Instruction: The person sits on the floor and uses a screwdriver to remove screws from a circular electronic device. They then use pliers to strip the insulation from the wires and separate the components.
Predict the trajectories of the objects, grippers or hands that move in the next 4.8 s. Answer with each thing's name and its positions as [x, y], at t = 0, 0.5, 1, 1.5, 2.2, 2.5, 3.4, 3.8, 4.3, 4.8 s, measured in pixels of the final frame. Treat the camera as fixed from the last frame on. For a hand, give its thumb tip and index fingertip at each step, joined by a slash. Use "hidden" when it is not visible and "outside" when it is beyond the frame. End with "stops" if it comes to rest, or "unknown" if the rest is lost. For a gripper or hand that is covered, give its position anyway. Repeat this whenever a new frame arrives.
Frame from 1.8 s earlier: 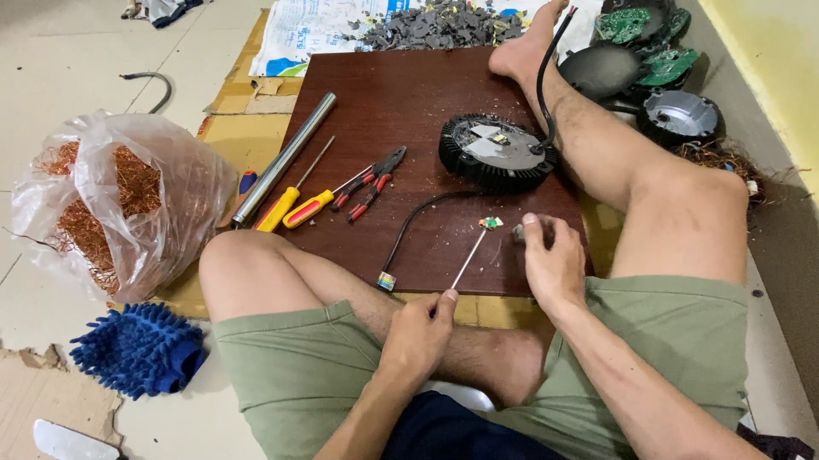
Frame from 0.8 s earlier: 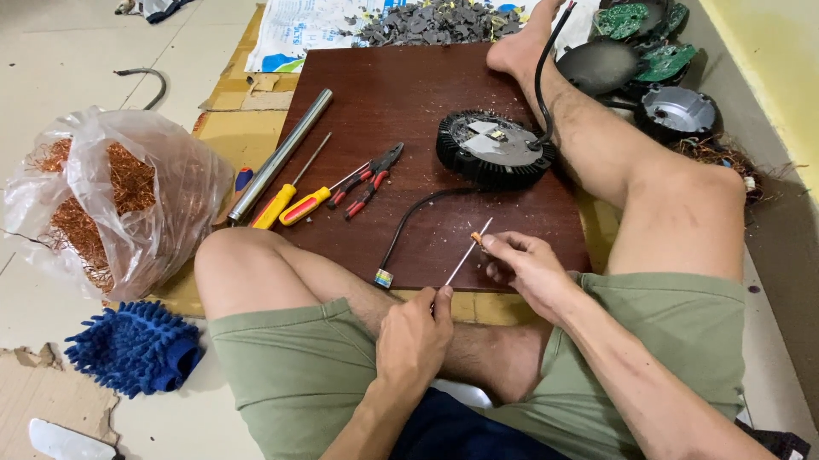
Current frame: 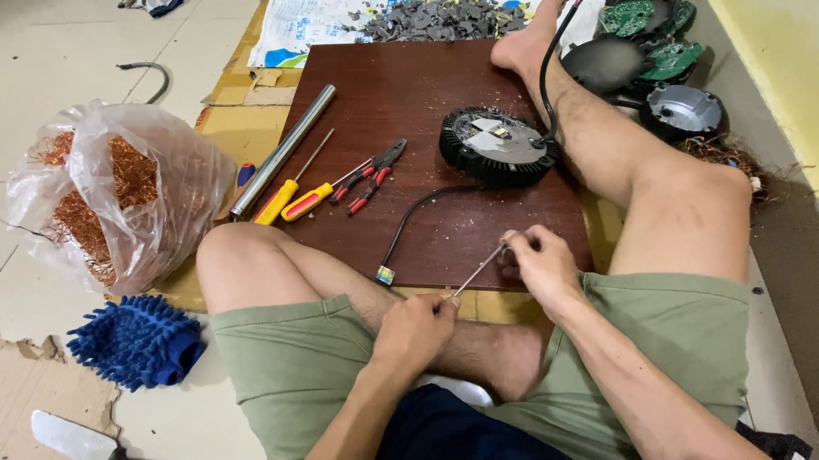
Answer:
blue-handled screwdriver: [459, 290] [380, 208] [385, 223] stops
red and black pliers: [372, 174] [372, 174] [374, 170] [368, 189] [393, 190] [464, 238] [461, 255] [469, 257] stops
small copper coil with circuit board fragment: [505, 247] [516, 256] [488, 258] [480, 266] [505, 255] [534, 238] [532, 225] [516, 235] [510, 235] [506, 235]
left hand: [450, 303]/[446, 316] [385, 230]/[373, 229] [374, 204]/[358, 195] [378, 223]/[350, 200] [400, 217]/[387, 217] [465, 264]/[455, 252] [464, 274]/[453, 254] [477, 277]/[462, 258] [484, 280]/[470, 261] [479, 284]/[466, 266]
right hand: [504, 233]/[510, 247] [521, 220]/[517, 255] [493, 258]/[489, 255] [482, 272]/[479, 265] [506, 264]/[504, 257] [536, 251]/[532, 233] [539, 234]/[541, 219] [524, 243]/[525, 229] [519, 248]/[521, 233] [510, 250]/[514, 237]

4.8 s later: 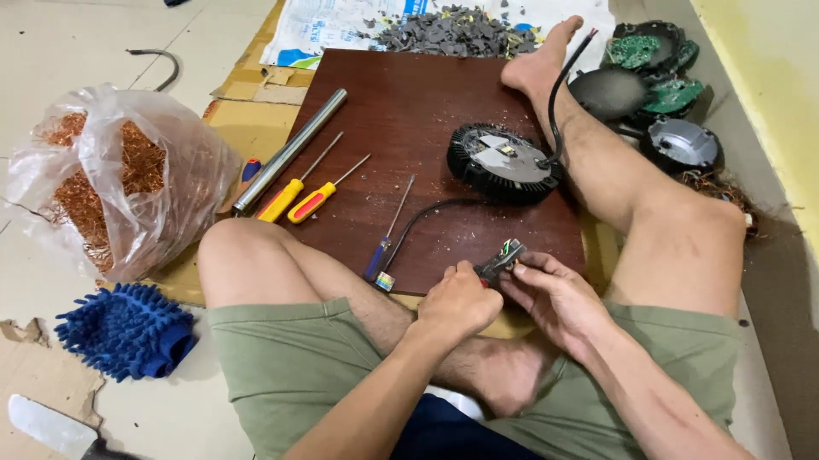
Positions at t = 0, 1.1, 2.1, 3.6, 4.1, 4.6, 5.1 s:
red and black pliers: [479, 276] [467, 264] [493, 250] [500, 269] [507, 269] [494, 272] [476, 266]
small copper coil with circuit board fragment: [511, 252] [474, 219] [505, 209] [531, 245] [538, 245] [551, 236] [528, 250]
left hand: [482, 299]/[469, 280] [483, 272]/[455, 255] [515, 260]/[494, 261] [511, 288]/[486, 272] [514, 286]/[494, 275] [496, 289]/[478, 283] [471, 278]/[454, 271]
right hand: [514, 268]/[518, 255] [480, 305]/[479, 260] [471, 309]/[481, 284] [526, 253]/[518, 254] [535, 251]/[531, 250] [558, 246]/[564, 247] [527, 256]/[527, 250]

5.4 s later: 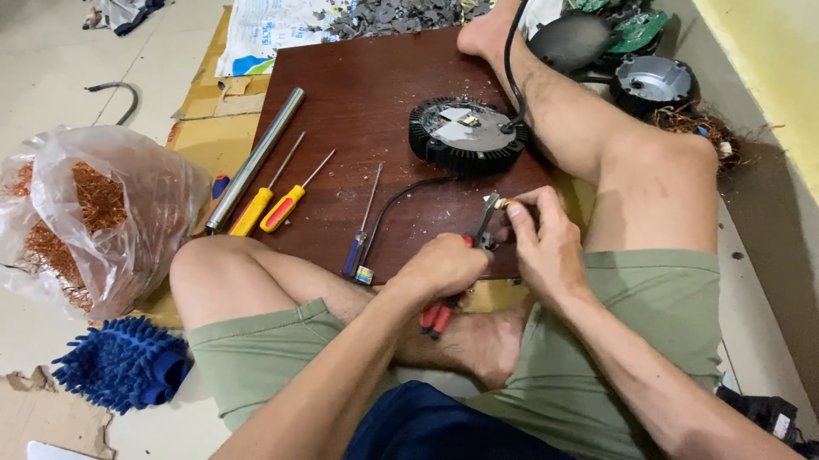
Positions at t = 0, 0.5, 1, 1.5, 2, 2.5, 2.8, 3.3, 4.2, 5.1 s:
red and black pliers: [466, 256] [474, 274] [464, 280] [460, 276] [462, 266] [429, 289] [453, 294] [458, 295] [416, 289] [417, 287]
small copper coil with circuit board fragment: [500, 203] [499, 216] [498, 218] [496, 221] [496, 229] [485, 242] [476, 233] [483, 240] hidden [491, 201]
left hand: [486, 274]/[472, 274] [509, 255]/[502, 273] [503, 273]/[495, 290] [493, 283]/[485, 299] [464, 279]/[446, 279] [457, 270]/[456, 291] [478, 283]/[474, 301] [485, 298]/[483, 310] [428, 277]/[435, 279] [431, 277]/[437, 276]
right hand: [517, 203]/[517, 201] [507, 206]/[504, 221] [503, 209]/[503, 223] [503, 209]/[507, 226] [495, 227]/[510, 237] [486, 245]/[490, 258] [477, 235]/[484, 244] [483, 238]/[483, 246] [655, 113]/[669, 111] [496, 204]/[495, 195]

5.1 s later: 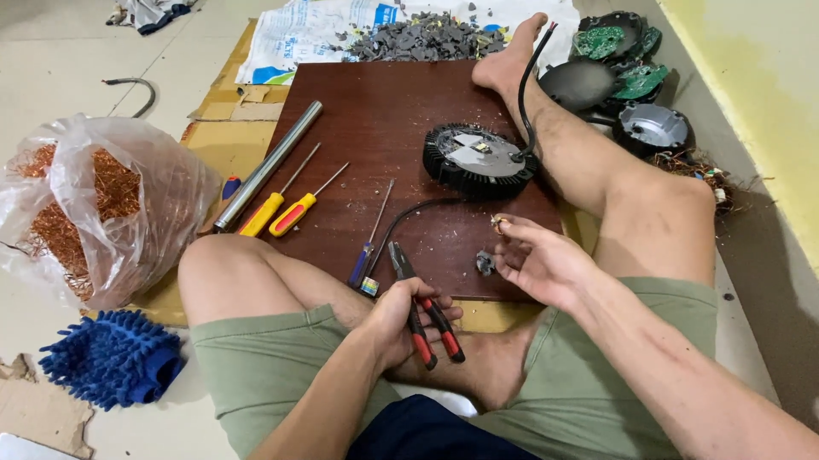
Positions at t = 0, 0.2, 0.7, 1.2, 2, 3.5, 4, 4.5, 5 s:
red and black pliers: [420, 300] [419, 299] [420, 300] [420, 298] [464, 257] [465, 267] [463, 271] [464, 270] [443, 264]
small copper coil with circuit board fragment: [498, 222] [495, 219] [480, 215] [481, 262] [514, 234] [502, 246] [496, 250] [494, 247] [524, 233]
left hand: [435, 290]/[440, 291] [434, 289]/[440, 291] [435, 288]/[440, 292] [442, 295]/[440, 292] [462, 279]/[449, 259] [461, 286]/[450, 270] [453, 279]/[447, 268] [460, 293]/[451, 271] [442, 284]/[447, 276]
right hand: [503, 225]/[502, 217] [498, 223]/[496, 213] [479, 220]/[481, 218] [483, 263]/[477, 253] [519, 237]/[515, 229] [501, 253]/[504, 245] [494, 257]/[494, 248] [498, 252]/[492, 250] [530, 235]/[526, 234]

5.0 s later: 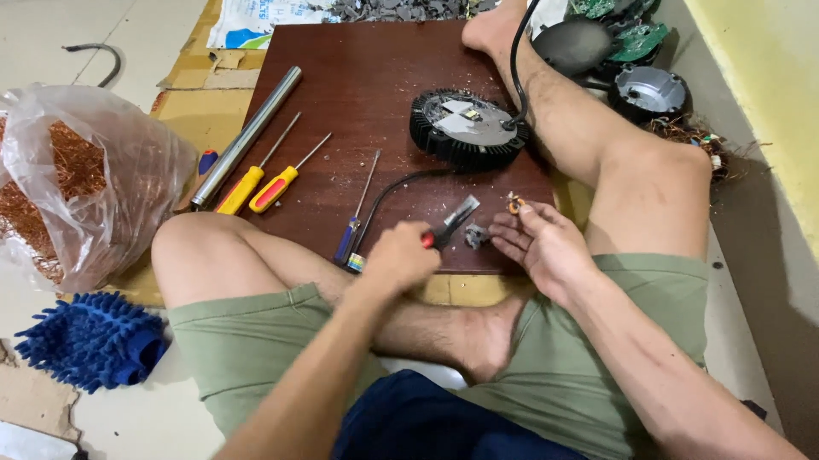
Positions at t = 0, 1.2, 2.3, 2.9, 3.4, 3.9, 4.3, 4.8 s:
red and black pliers: [433, 238] [462, 256] [456, 288] [449, 274] [433, 230] [441, 242] [444, 246] [436, 241]
small copper coil with circuit board fragment: [516, 204] [488, 224] [490, 231] [493, 221] [495, 209] [498, 211] [493, 212] [482, 219]
left hand: [431, 259]/[437, 250] [471, 247]/[461, 251] [476, 268]/[471, 274] [480, 250]/[477, 248] [438, 260]/[419, 230] [448, 270]/[429, 246] [450, 277]/[430, 246] [444, 271]/[427, 219]
right hand: [522, 206]/[517, 205] [492, 221]/[493, 224] [493, 231]/[491, 237] [494, 221]/[492, 220] [499, 211]/[498, 203] [503, 211]/[502, 205] [498, 216]/[500, 210] [485, 232]/[486, 215]

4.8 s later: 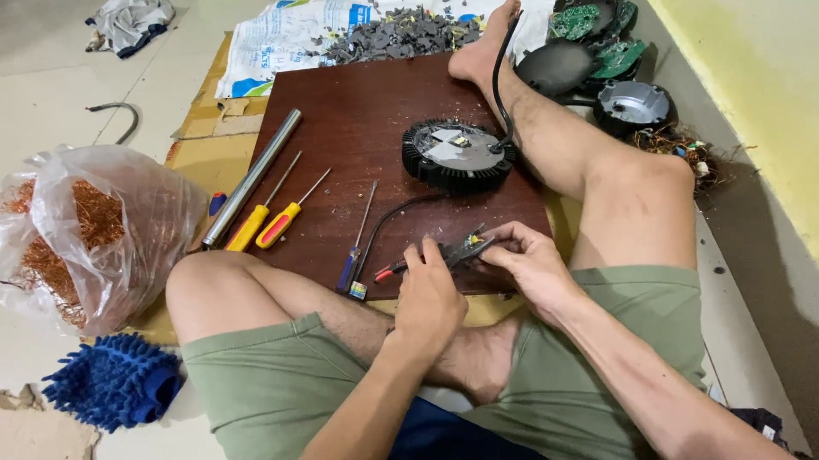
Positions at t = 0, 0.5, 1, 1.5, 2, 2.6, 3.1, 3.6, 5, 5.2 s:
red and black pliers: [433, 264] [431, 270] [431, 275] [443, 272] [441, 255] [456, 243] [465, 245] [448, 234] [366, 287] [378, 281]
small copper coil with circuit board fragment: [475, 240] [467, 248] [461, 258] [465, 255] [463, 228] [463, 204] [475, 209] [457, 194] [327, 250] [352, 236]
left hand: [442, 293]/[423, 243] [436, 300]/[421, 254] [442, 307]/[427, 264] [445, 297]/[432, 276] [447, 266]/[432, 263] [464, 252]/[463, 262] [474, 239]/[468, 246] [455, 251]/[447, 248] [380, 276]/[383, 265] [396, 276]/[402, 266]
right hand: [478, 253]/[479, 236] [470, 265]/[468, 247] [478, 274]/[468, 256] [477, 268]/[472, 256] [474, 289]/[471, 242] [444, 327]/[439, 287] [454, 303]/[461, 301] [445, 311]/[432, 289] outside/[467, 36] outside/[462, 36]

